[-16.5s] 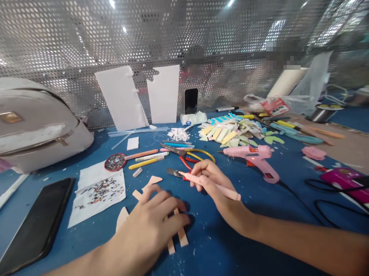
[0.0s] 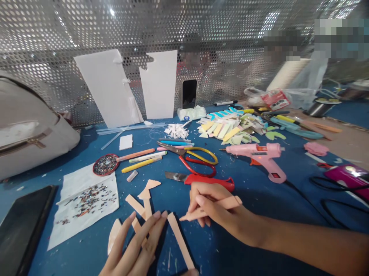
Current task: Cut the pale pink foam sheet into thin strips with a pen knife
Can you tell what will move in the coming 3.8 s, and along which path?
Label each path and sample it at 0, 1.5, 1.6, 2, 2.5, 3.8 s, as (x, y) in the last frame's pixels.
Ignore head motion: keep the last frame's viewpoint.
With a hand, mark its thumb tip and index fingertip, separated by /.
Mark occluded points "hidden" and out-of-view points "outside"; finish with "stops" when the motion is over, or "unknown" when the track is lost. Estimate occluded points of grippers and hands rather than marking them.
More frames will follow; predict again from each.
pale pink foam strip: hidden (186, 248) (184, 242) (178, 226) (176, 224) (172, 219)
right hand: (194, 196)/(195, 216) (198, 192)/(195, 210) (200, 189)/(195, 206) (200, 191)/(195, 208) (198, 192)/(195, 208) (196, 194)/(194, 210)

